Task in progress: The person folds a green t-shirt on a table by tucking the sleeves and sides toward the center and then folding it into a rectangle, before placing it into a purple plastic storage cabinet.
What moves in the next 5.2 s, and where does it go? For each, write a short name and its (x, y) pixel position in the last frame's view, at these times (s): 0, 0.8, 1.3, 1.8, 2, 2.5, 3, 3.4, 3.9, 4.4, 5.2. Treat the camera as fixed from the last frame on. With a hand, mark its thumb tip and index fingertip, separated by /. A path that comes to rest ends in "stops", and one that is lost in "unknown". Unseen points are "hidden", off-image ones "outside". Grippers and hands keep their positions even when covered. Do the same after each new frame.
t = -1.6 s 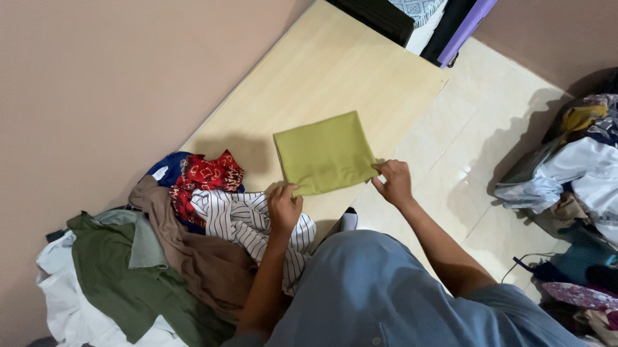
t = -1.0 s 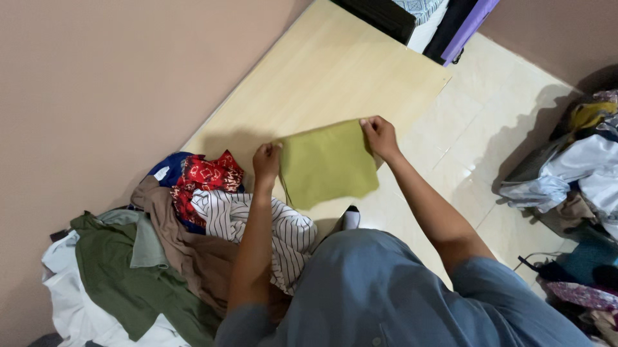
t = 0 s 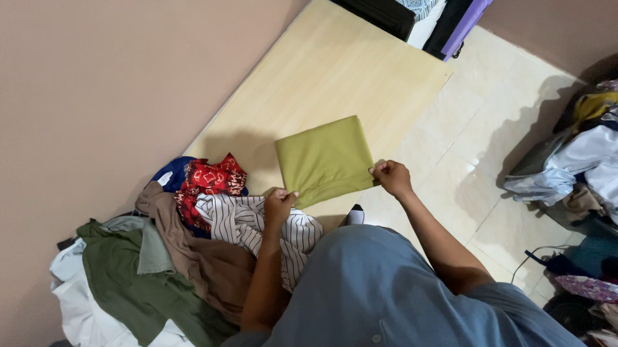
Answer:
green t-shirt: (325, 161) (330, 161) (380, 111) (400, 62) (410, 45) (391, 49) stops
left hand: (294, 193)/(289, 194) (307, 190)/(292, 184) (370, 143)/(345, 128) (397, 91)/(370, 80) (411, 77)/(379, 68) (495, 5)/outside outside outside outside outside outside
right hand: (371, 170)/(378, 173) (377, 166)/(381, 166) (442, 148)/(442, 145) (498, 96)/(496, 88) (505, 72)/(506, 62) outside outside outside outside outside outside

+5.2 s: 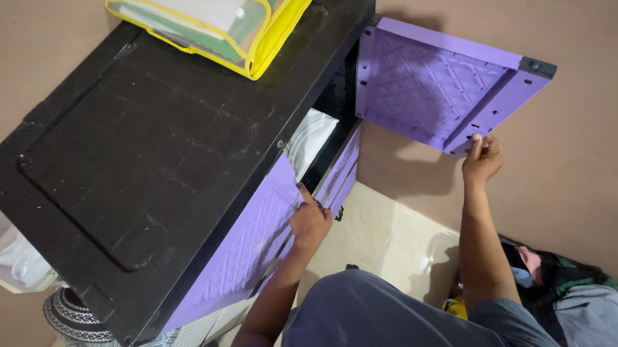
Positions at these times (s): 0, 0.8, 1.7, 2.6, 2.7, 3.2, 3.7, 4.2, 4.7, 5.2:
purple cabinet door: (241, 246) (264, 253) (251, 310) outside outside outside outside stops
left hand: (324, 210)/(294, 184) (342, 260)/(337, 225) outside outside outside outside outside outside outside outside
right hand: (477, 134)/(482, 137) (358, 220)/(359, 189) outside outside outside outside outside outside outside outside

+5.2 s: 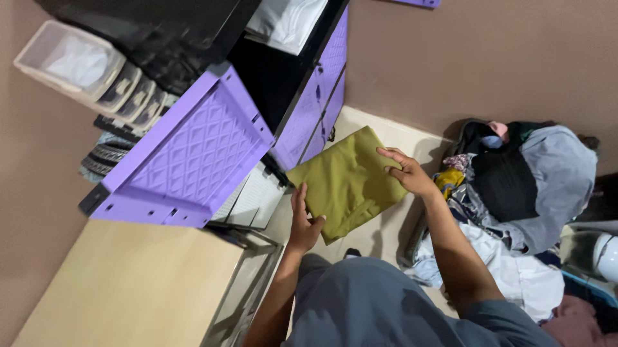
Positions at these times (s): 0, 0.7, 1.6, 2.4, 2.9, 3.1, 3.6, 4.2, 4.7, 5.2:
green t-shirt: (348, 183) (355, 42) (308, 10) (301, 3) outside outside outside outside stops
purple cabinet door: (417, 3) (417, 3) (417, 3) (417, 3) (417, 3) (417, 3) (417, 3) (417, 3) (417, 3) outside
left hand: (322, 217)/(304, 184) (335, 81)/(316, 51) (281, 32)/(271, 33) (286, 36)/(284, 39) (291, 40)/(277, 40) (294, 35)/(278, 32) (319, 19)/(298, 7) (319, 122)/(306, 126) (140, 233)/(116, 258) (129, 169)/(98, 173)
right hand: (386, 170)/(377, 150) (387, 39)/(377, 22) outside outside outside outside (315, 0)/outside (382, 11)/outside outside outside

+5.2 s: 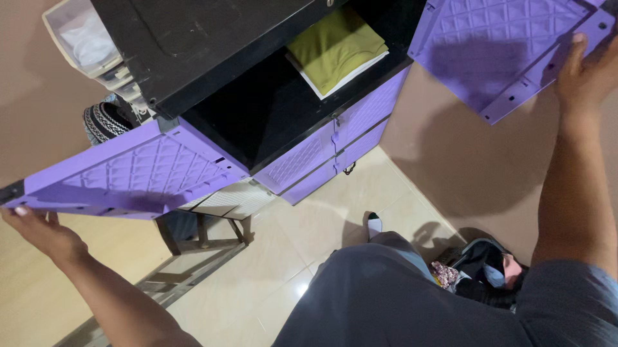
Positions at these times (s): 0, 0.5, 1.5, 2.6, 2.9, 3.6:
purple cabinet door: (507, 46) (454, 62) (390, 18) (380, 31) (370, 40) (370, 40)
purple cabinet door: (130, 175) (157, 212) (275, 146) (268, 98) (267, 109) (267, 109)
left hand: (19, 212)/(5, 195) (55, 311)/(48, 302) (355, 190)/(356, 180) (342, 55)/(328, 18) (354, 87)/(334, 58) (238, 259)/(199, 262)
right hand: (579, 36)/(602, 19) (487, 76)/(498, 67) (343, 49)/(343, 9) (345, 108)/(340, 76) (347, 112)/(344, 84) (249, 220)/(228, 198)

